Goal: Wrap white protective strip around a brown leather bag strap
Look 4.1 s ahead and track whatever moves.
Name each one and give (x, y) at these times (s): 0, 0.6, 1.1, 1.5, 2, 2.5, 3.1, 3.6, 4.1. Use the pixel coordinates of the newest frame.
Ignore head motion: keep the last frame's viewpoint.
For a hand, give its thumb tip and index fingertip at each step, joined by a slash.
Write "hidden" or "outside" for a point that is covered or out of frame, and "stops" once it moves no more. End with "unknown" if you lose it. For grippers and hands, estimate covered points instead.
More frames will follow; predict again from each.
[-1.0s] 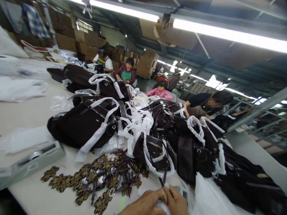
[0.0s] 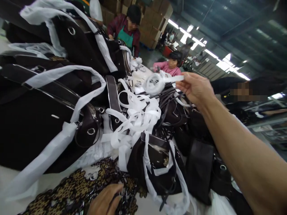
small dark brown handbag with wrapped handles: (155, 167) (152, 163) (152, 164) (156, 169) (160, 211) outside outside outside outside
tangled bunch of white protective strips: (137, 116) (137, 114) (137, 120) (137, 127) stops
brown leather strap with metal clasps: hidden hidden hidden (161, 125) (161, 125) (161, 125) outside hidden hidden
left hand: (120, 199)/(123, 187) (139, 135)/(143, 127) (130, 141)/(126, 140) (128, 161)/(130, 152) (168, 201)/(177, 195) outside outside outside unknown
right hand: (180, 77)/(179, 80) (162, 149)/(161, 141) (171, 148)/(172, 143) (176, 159)/(177, 155) outside outside outside outside outside

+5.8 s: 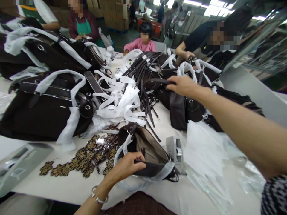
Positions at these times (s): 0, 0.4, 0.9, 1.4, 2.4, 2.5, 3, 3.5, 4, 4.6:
small dark brown handbag with wrapped handles: (144, 152) (143, 149) (145, 143) (142, 146) (157, 167) (157, 167) (157, 167) (157, 167) (157, 167) (154, 147)
long white protective sleeve strip: hidden hidden (117, 111) (130, 130) (130, 191) (111, 198) outside (110, 214) (97, 191) (103, 175)
left hand: (143, 165)/(143, 165) (147, 142)/(145, 141) (109, 114)/(111, 112) (133, 149)/(137, 144) (79, 181)/(87, 170) unknown
right hand: (168, 86)/(170, 83) (154, 157)/(148, 140) (159, 147)/(157, 141) (135, 149)/(133, 142) (191, 200)/(180, 192) (186, 209)/(173, 201) (154, 211)/(146, 205) outside (169, 195)/(172, 193) (174, 150)/(173, 152)

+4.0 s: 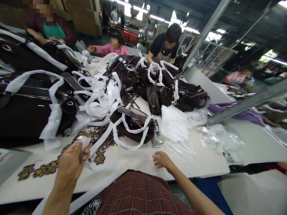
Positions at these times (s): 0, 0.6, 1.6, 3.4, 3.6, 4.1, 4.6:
small dark brown handbag with wrapped handles: (133, 125) (135, 122) (140, 73) (130, 99) stops
long white protective sleeve strip: (92, 150) (95, 144) (89, 151) (75, 180) (97, 187) (83, 192) (57, 193)
brown leather strap with metal clasps: hidden hidden hidden (125, 149) (143, 168) (136, 168) (153, 157)
left hand: (86, 141)/(86, 147) (89, 141)/(88, 147) (85, 141)/(86, 145) (63, 151)/(61, 167) (113, 162)/(114, 172) (97, 159)/(97, 167) (107, 166)/(109, 174)
right hand: (151, 155)/(154, 155) (152, 126)/(152, 129) (145, 68)/(146, 68) (171, 133)/(171, 133) (173, 139)/(172, 141) (181, 140)/(180, 139) (223, 104)/(212, 103)

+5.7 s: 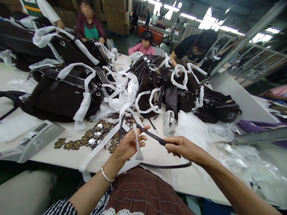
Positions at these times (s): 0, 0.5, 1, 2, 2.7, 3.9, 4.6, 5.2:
long white protective sleeve strip: (92, 156) (84, 161) (82, 162) (74, 165) (101, 170) (115, 165) (76, 172) (134, 156)
brown leather strap with metal clasps: (166, 167) (162, 172) (172, 153) (153, 150) (149, 142) (149, 145) (160, 178) (162, 164)
left hand: (137, 133)/(139, 134) (135, 136)/(139, 134) (123, 140)/(127, 147) (115, 148)/(126, 162) (136, 156)/(137, 144) (136, 145)/(138, 143) (136, 149)/(138, 145) (137, 154)/(138, 154)
right hand: (164, 146)/(159, 144) (161, 144)/(160, 151) (195, 146)/(197, 155) (167, 152)/(175, 159) (158, 139)/(166, 143) (155, 143)/(154, 145) (134, 152)/(137, 151) (154, 151)/(149, 146)

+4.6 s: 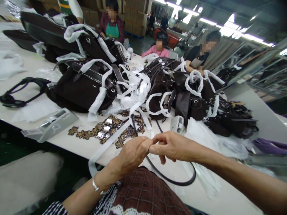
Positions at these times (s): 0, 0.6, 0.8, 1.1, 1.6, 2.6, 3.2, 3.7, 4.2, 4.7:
long white protective sleeve strip: (96, 160) (147, 155) (140, 165) (134, 176) (131, 158) (147, 193) (141, 206) outside (155, 171) (172, 171)
brown leather strap with metal clasps: (175, 182) (176, 168) (170, 160) (164, 157) (155, 160) (173, 173) (194, 179) (182, 182) (197, 187) (203, 170)
left hand: (150, 149)/(154, 145) (150, 154)/(150, 154) (154, 154)/(153, 156) (157, 157)/(157, 165) (144, 158)/(139, 152) (166, 175)/(158, 171) unknown
right hand: (150, 151)/(151, 151) (169, 154)/(163, 148) (169, 156)/(161, 146) (162, 162)/(158, 157) (172, 162)/(176, 167) (167, 196)/(159, 163) (189, 166)/(190, 158) (158, 170)/(160, 160) (193, 169)/(189, 165) (215, 196)/(208, 182)

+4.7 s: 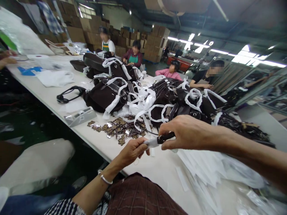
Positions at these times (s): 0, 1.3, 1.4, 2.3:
long white protective sleeve strip: (150, 142) (132, 153) (130, 155) (145, 141)
brown leather strap with metal clasps: (166, 137) (162, 141) (161, 140) (163, 148)
left hand: (148, 145)/(148, 151) (140, 144)/(147, 148) (139, 144)/(147, 150) (146, 141)/(149, 141)
right hand: (164, 143)/(165, 140) (163, 133)/(166, 137) (162, 133)/(165, 137) (160, 133)/(166, 136)

